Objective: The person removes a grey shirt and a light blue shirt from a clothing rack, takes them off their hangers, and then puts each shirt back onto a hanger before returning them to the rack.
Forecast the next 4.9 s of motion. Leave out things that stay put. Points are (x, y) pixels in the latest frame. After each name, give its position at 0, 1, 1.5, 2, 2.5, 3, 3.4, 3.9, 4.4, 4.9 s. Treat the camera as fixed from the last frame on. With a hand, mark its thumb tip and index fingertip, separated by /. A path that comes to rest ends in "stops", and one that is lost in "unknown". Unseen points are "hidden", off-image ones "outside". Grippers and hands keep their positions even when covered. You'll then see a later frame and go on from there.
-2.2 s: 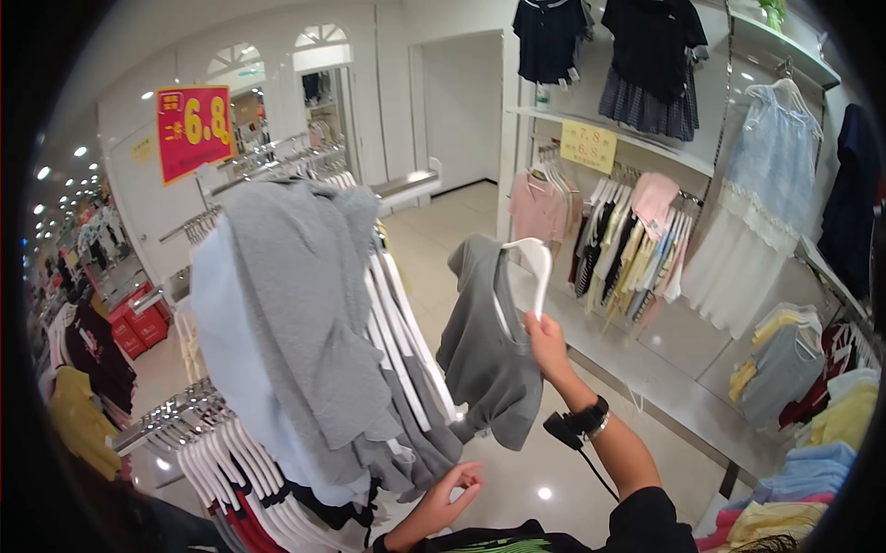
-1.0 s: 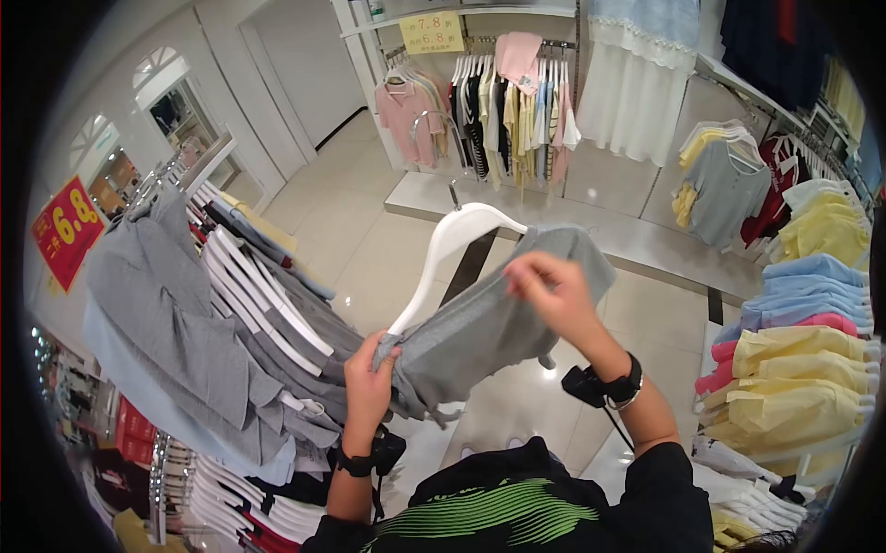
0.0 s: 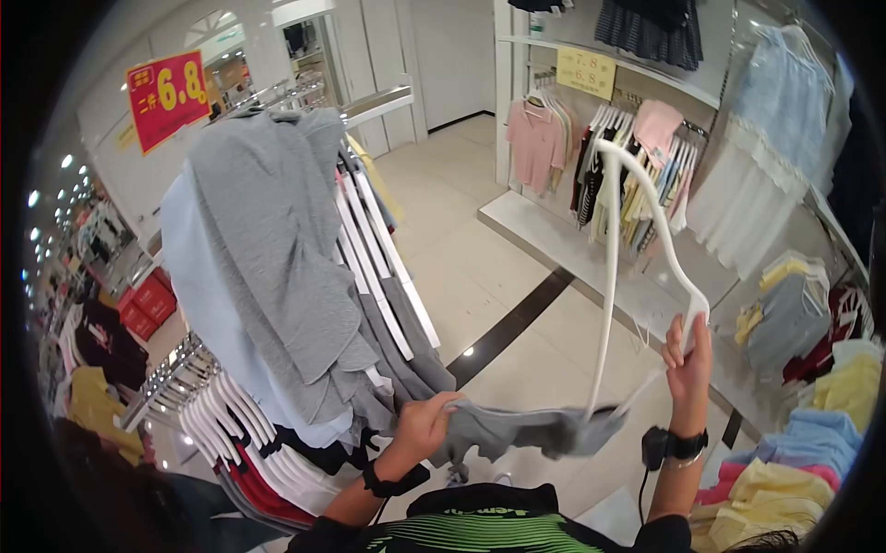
grey shirt: (512, 429) (496, 417) (501, 410) (511, 391) (537, 434) (544, 419) (514, 391) (508, 399) (520, 422) (512, 420)
white hanger: (658, 276) (604, 406) (631, 405) (543, 382) (542, 382) (632, 365) (622, 426) (604, 412) (587, 413) (596, 417)
left hand: (449, 408)/(462, 393) (477, 383)/(479, 380) (490, 382)/(487, 381) (530, 414)/(530, 404) (513, 393)/(515, 375) (516, 388)/(526, 386) (508, 374)/(514, 344) (485, 365)/(494, 329) (495, 385)/(512, 360) (520, 406)/(533, 385)
right hand: (685, 322)/(679, 309) (621, 412)/(631, 399) (626, 416)/(635, 410) (531, 393)/(529, 395) (572, 431)/(558, 417) (642, 413)/(641, 398) (643, 442)/(641, 431) (620, 425)/(617, 414) (597, 426)/(593, 414) (600, 429)/(597, 420)

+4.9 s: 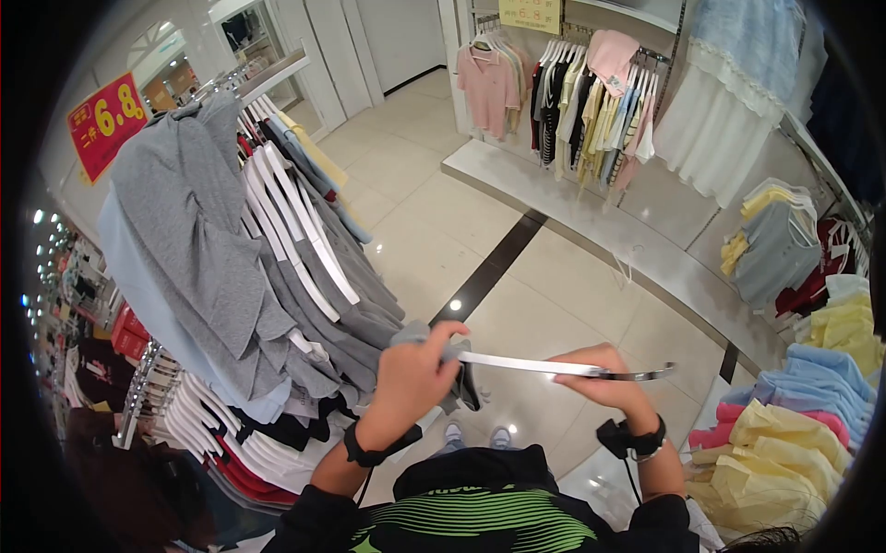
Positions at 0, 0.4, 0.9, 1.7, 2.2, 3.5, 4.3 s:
grey shirt: (446, 376) (470, 387) (452, 389) (428, 364) (448, 355) (405, 344) (421, 347)
white hanger: (547, 366) (511, 366) (508, 360) (587, 318) (455, 306) (554, 346) (540, 346)
left hand: (454, 360)/(463, 335) (468, 372)/(465, 354) (434, 377)/(437, 354) (397, 323)/(400, 324) (441, 325)/(443, 324) (382, 308)/(384, 308) (385, 308)/(387, 305)
right hand: (553, 381)/(549, 370) (501, 379)/(492, 366) (505, 374)/(496, 361) (625, 358)/(624, 332) (450, 365)/(469, 331) (583, 356)/(585, 347) (571, 357)/(570, 355)

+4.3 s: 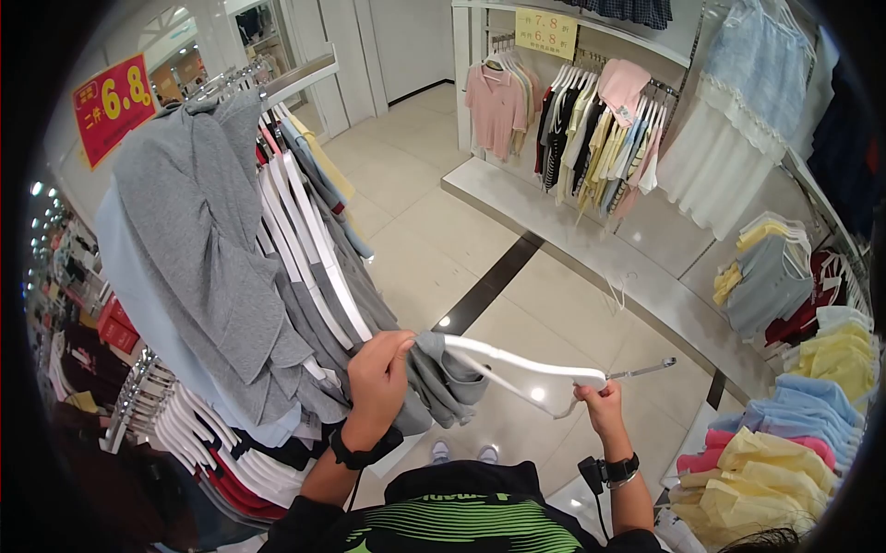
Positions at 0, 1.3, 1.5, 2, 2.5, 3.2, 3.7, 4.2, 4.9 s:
grey shirt: (443, 380) (460, 415) (448, 422) (402, 423) (439, 395) (440, 399) (454, 389) (471, 346) (485, 338)
white hanger: (547, 376) (479, 365) (455, 369) (406, 361) (409, 386) (450, 354) (447, 357) (444, 315) (458, 218)
left hand: (408, 339)/(410, 336) (450, 390)/(440, 367) (431, 401)/(422, 378) (372, 409)/(356, 390) (381, 419)/(369, 400) (390, 411)/(386, 383) (374, 399)/(370, 389) (425, 387)/(422, 383) (420, 429)/(426, 409)
right hand: (577, 387)/(575, 385) (496, 414)/(498, 396) (451, 422)/(446, 394) (444, 425)/(437, 406) (491, 360)/(485, 351) (475, 352)/(476, 335) (508, 341)/(498, 313) (470, 367)/(475, 344) (454, 230)/(455, 236)

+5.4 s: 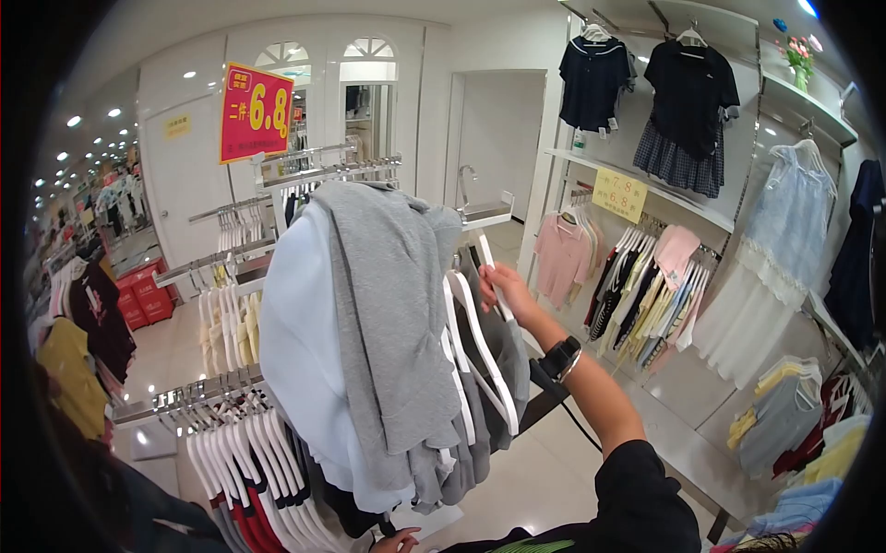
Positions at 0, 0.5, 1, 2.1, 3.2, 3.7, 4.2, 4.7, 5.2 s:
grey shirt: (509, 353) (494, 426) stops
white hanger: (491, 270) (470, 313) stops
white hanger: (485, 346) (485, 346) (485, 346) (544, 490) (474, 544) (457, 537) (462, 540) (553, 494) (571, 477)
grey shirt: (395, 304) (395, 304) (395, 304) (395, 304) (395, 328) (463, 293) (624, 436) (578, 539) outside
left hand: (412, 542)/(416, 531) (405, 541)/(407, 531) (412, 534)/(413, 523) (514, 508)/(514, 484) outside outside outside/(432, 550) (510, 544)/(505, 539) (540, 523)/(539, 522)
right hand: (488, 267)/(482, 278) (482, 322)/(479, 314) (478, 349)/(480, 319) (592, 525)/(584, 510) (381, 293)/(413, 243) (541, 192)/(527, 187) (759, 349)/(744, 328) (663, 511)/(654, 504) outside

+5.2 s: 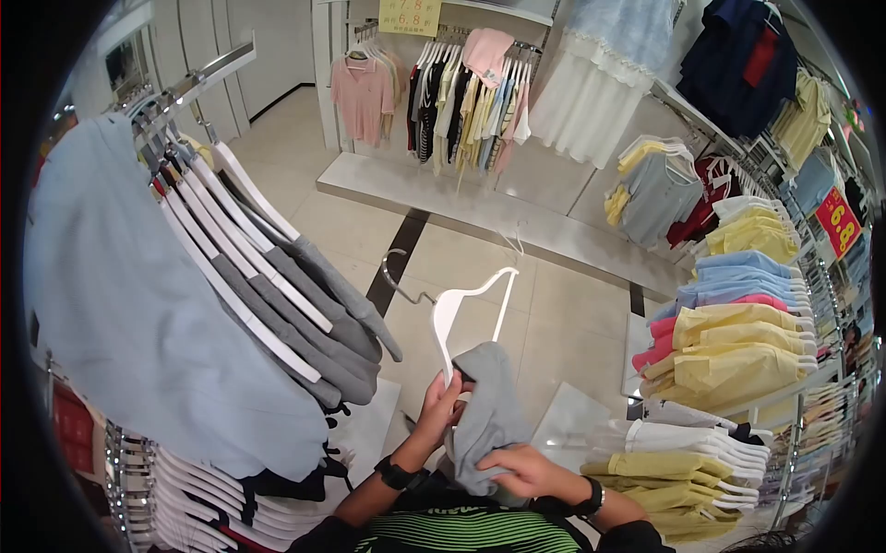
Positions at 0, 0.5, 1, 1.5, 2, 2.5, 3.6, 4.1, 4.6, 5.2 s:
white hanger: (464, 311) (483, 359) (469, 296) (418, 284) (461, 324) (449, 254) (481, 309) (503, 297) (571, 368) (591, 406)
grey shirt: (487, 415) (493, 433) (488, 372) (493, 359) (500, 344) (490, 381) (491, 364) (498, 389) (492, 431) (486, 422)
left hand: (464, 378)/(462, 377) (486, 433)/(479, 418) (486, 359)/(473, 356) (455, 357)/(434, 348) (498, 410)/(471, 396) (481, 343)/(464, 347) (510, 393)/(492, 372) (493, 372)/(482, 363) (523, 420)/(520, 409) (492, 411)/(499, 395)
right hand: (492, 473)/(481, 464) (528, 386)/(517, 387) (543, 348)/(546, 336) (537, 317)/(526, 314) (540, 297)/(529, 296) (533, 372)/(527, 335) (524, 339)/(518, 355) (562, 378)/(567, 367) (567, 369)/(598, 327) (607, 410)/(616, 405)

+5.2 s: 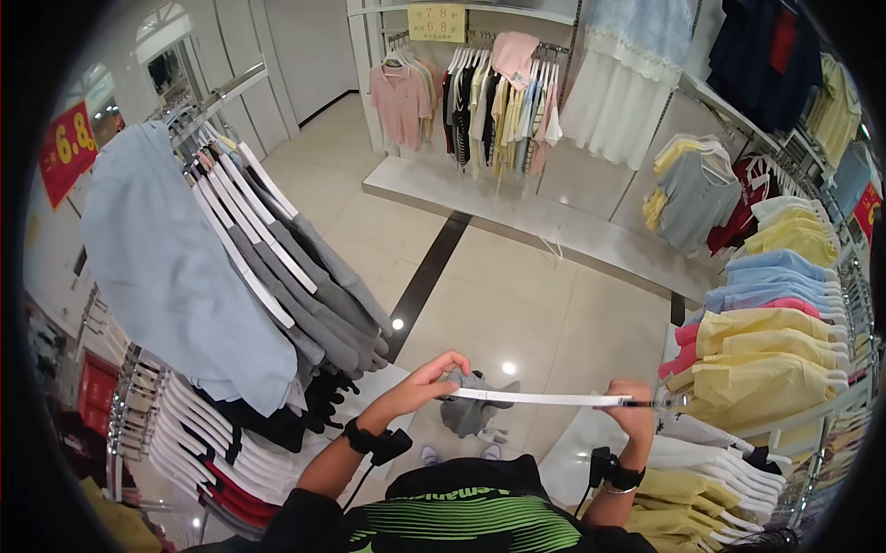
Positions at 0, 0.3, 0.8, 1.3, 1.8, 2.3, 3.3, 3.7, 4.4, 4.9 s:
white hanger: (568, 400) (561, 391) (546, 341) (540, 296) (527, 312) (516, 293) (563, 367) (540, 379) (494, 369) (481, 390)
grey shirt: (471, 408) (462, 398) (457, 421) (469, 401) (506, 362) (520, 379) (444, 390) (414, 379) (444, 395) (398, 391)
left hand: (458, 388)/(467, 373) (468, 384)/(471, 369) (467, 389)/(468, 389) (466, 365)/(466, 362) (450, 370)/(453, 366) (460, 407)/(448, 380) (426, 349)/(422, 342) (408, 346)/(407, 335) (416, 362)/(414, 354) (459, 390)/(459, 373)
right hand: (591, 409)/(601, 405) (580, 396)/(585, 390) (580, 353)/(611, 336) (488, 375)/(489, 365) (548, 321)/(545, 312) (570, 324)/(566, 315) (593, 370)/(605, 352) (589, 390)/(593, 383) (511, 378)/(516, 368) (467, 394)/(472, 383)

